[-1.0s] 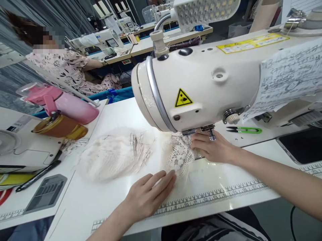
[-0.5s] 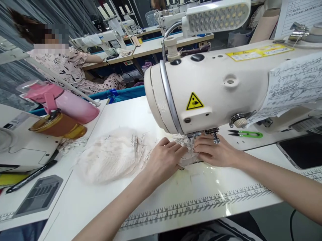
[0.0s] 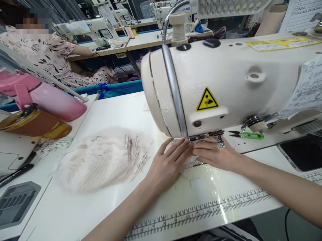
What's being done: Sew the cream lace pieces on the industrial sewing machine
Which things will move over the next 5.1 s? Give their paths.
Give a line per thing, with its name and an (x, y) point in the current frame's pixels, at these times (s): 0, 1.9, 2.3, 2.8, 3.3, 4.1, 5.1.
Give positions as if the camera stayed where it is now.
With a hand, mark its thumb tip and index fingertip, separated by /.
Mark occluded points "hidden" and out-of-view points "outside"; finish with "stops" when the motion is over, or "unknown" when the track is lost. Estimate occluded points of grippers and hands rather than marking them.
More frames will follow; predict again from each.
cream lace piece: (185, 153) (184, 149) (182, 151) (182, 150) (182, 148) (184, 148) (179, 146)
left hand: (183, 157)/(193, 149) (184, 159)/(195, 147) (176, 160)/(189, 146) (181, 160)/(189, 145) (185, 160)/(189, 144) (186, 158)/(190, 143) (181, 155)/(186, 152)

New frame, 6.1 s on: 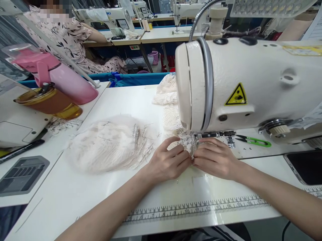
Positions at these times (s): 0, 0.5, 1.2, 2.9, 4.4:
cream lace piece: (180, 139) (180, 138) (183, 139) (178, 135) (175, 130)
left hand: (189, 155)/(184, 163) (188, 162)/(197, 143) (187, 160)/(197, 143) (192, 157)/(199, 150) (190, 154)/(198, 143)
right hand: (197, 160)/(196, 164) (197, 161)/(194, 163) (195, 161)/(194, 164) (205, 147)/(204, 151) (204, 141)/(198, 142)

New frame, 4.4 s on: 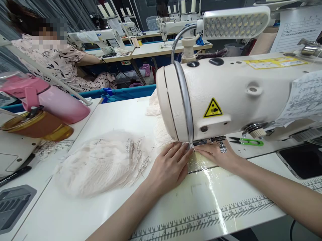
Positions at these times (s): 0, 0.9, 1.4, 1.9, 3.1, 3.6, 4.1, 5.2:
cream lace piece: (101, 165) (101, 165) (101, 165) (101, 165) (116, 162) (84, 169) (142, 207) (193, 176)
left hand: (187, 163)/(194, 150) (188, 161)/(191, 150) (188, 159)/(190, 147) (187, 159)/(189, 146) (116, 162)/(119, 166) (52, 162)/(70, 161) (135, 172)/(134, 172) (197, 166)/(195, 149)
right hand: (199, 148)/(194, 149) (202, 146)/(195, 146) (198, 155)/(193, 148) (197, 156)/(192, 147) unknown

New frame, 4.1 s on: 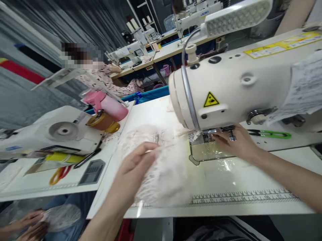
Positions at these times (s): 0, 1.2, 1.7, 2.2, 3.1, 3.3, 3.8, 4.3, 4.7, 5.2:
cream lace piece: (165, 173) (206, 160) (207, 160) (206, 160) (201, 149) (201, 148) (199, 147) stops
left hand: (159, 150)/(159, 151) (210, 154)/(208, 139) (210, 153)/(209, 139) (210, 153)/(210, 140) (205, 164)/(203, 153) (210, 158)/(207, 157) (199, 154)/(204, 157) (198, 158)/(207, 154) (198, 157)/(209, 152) (202, 156)/(210, 149)

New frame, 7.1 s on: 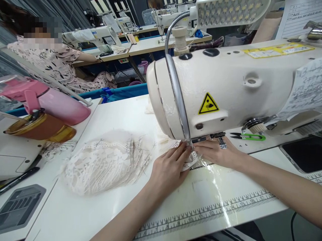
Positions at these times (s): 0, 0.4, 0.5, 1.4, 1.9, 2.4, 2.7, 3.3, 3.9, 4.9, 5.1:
cream lace piece: (180, 150) (180, 149) (180, 149) (175, 144) (175, 144) (176, 145) (175, 145) (173, 144) stops
left hand: (185, 163)/(192, 148) (187, 161)/(192, 147) (186, 160)/(192, 146) (178, 160)/(189, 149) (184, 162)/(187, 145) (187, 160)/(188, 146) (191, 160)/(191, 145) (182, 161)/(189, 151) (181, 159)/(187, 146) (188, 157)/(191, 144) (189, 156)/(191, 143)
right hand: (203, 147)/(197, 148) (205, 145)/(196, 148) (204, 145)/(195, 149) (198, 153)/(191, 155) (201, 151)/(193, 154) (203, 148)/(196, 146) (206, 144)/(195, 147) (200, 151)/(190, 150) (200, 151)/(191, 152) (211, 145)/(195, 143) (208, 146)/(193, 144)

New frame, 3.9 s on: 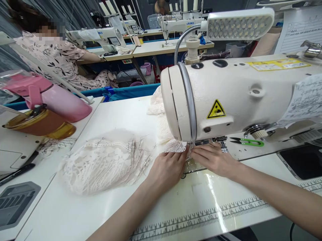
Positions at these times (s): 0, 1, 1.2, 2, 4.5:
cream lace piece: (173, 146) (174, 145) (174, 144) (173, 145) (176, 134)
cream lace piece: (105, 164) (105, 164) (105, 164) (105, 164) (192, 182)
left hand: (182, 161)/(188, 148) (189, 159)/(192, 147) (190, 159)/(192, 146) (188, 158)/(188, 147) (191, 192)/(203, 190)
right hand: (201, 154)/(192, 154) (211, 148)/(196, 146) (208, 150)/(194, 146) (196, 158)/(191, 147) (207, 148)/(199, 144)

